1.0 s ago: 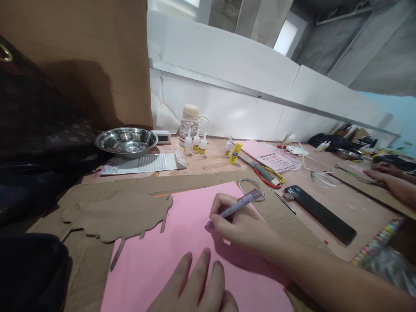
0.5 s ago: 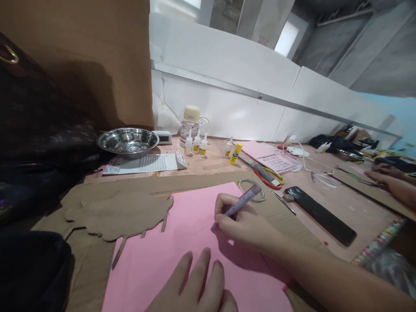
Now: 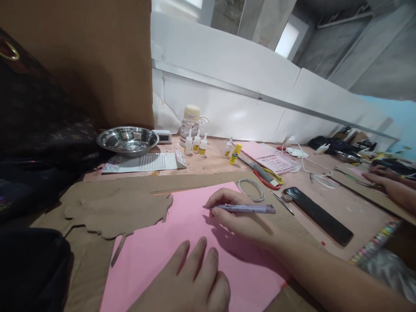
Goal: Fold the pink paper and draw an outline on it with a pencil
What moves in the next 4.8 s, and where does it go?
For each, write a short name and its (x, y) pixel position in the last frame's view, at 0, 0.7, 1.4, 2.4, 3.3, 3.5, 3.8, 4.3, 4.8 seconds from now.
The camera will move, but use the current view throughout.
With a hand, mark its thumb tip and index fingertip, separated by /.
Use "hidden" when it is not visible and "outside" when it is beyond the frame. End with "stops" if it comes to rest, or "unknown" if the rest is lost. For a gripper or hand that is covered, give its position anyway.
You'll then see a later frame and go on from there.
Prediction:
purple mechanical pencil: (240, 208) (237, 204) (237, 203) (233, 185) (228, 202) (227, 202) (226, 202) stops
right hand: (211, 213)/(208, 208) (212, 216)/(217, 216) (216, 220)/(218, 218) (211, 188)/(214, 189) (195, 207)/(209, 209) (195, 208)/(208, 210) (195, 208)/(207, 211) (192, 208)/(206, 209) (190, 211)/(205, 211)

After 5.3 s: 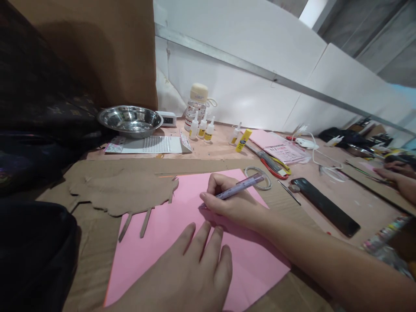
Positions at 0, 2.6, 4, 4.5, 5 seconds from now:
purple mechanical pencil: (233, 190) (267, 173) (263, 174) (263, 175) (251, 174)
folded pink paper: (198, 239) hidden hidden hidden (205, 235)
right hand: (194, 196)/(212, 197) (274, 142)/(279, 165) (269, 145)/(273, 167) (269, 143)/(273, 167) (266, 140)/(249, 164)

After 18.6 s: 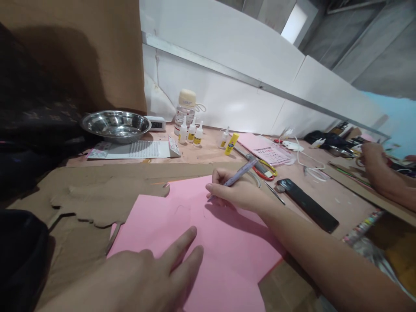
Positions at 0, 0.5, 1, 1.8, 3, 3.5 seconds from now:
purple mechanical pencil: (233, 179) (282, 147) (256, 192) (237, 203) (234, 204) (233, 204)
folded pink paper: hidden hidden (172, 225) (163, 224) (159, 226) (160, 226)
right hand: (203, 187)/(217, 191) (255, 138)/(251, 158) (224, 189)/(227, 191) (208, 208)/(218, 206) (200, 205)/(212, 209) (198, 207)/(211, 211)

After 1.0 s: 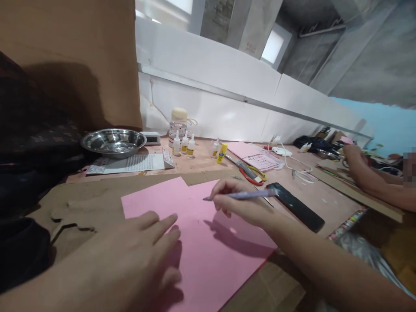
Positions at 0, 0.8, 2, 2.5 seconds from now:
purple mechanical pencil: (239, 196) (225, 207) (221, 208) (221, 208)
folded pink paper: (166, 232) (157, 231) (153, 235) (154, 234)
left hand: (167, 265)/(183, 235) (173, 224)/(174, 232) (171, 224)/(183, 229) (171, 224)/(183, 230)
right hand: (212, 195)/(215, 197) (198, 214)/(207, 211) (191, 212)/(202, 214) (189, 213)/(201, 216)

